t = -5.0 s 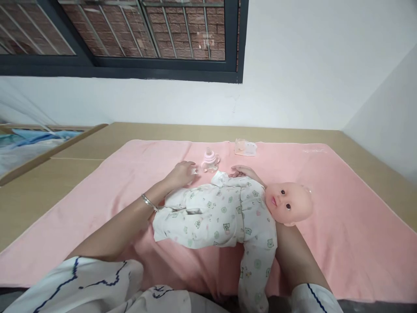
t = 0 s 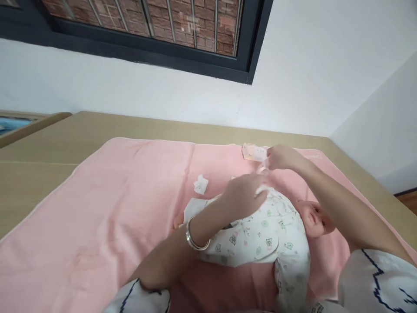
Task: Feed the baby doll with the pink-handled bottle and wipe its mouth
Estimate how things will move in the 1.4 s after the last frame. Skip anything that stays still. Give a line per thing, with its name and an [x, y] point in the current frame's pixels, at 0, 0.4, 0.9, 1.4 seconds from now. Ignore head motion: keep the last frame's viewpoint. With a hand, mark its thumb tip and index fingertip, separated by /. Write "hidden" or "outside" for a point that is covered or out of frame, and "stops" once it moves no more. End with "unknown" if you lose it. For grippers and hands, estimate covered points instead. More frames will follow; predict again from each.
pink-handled baby bottle: [264, 167] [287, 176] [290, 173] [290, 173]
left hand: [261, 189]/[261, 191] [289, 232]/[285, 213] [287, 231]/[287, 212] [284, 225]/[287, 217]
right hand: [271, 167]/[269, 162] [294, 175]/[291, 170] [332, 159]/[337, 155] [305, 189]/[311, 180]

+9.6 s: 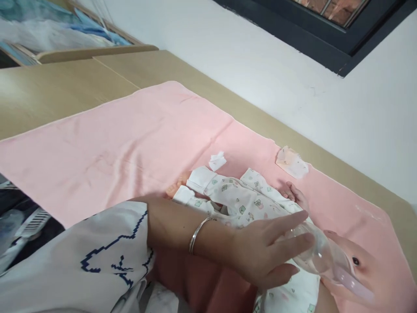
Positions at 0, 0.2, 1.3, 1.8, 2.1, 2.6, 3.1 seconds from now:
pink-handled baby bottle: [323, 256] [314, 252] [319, 256] [318, 257] [318, 255] stops
left hand: [294, 272]/[309, 238] [292, 268]/[311, 236] [280, 265]/[304, 239] [277, 266]/[304, 240] [276, 261]/[305, 237] stops

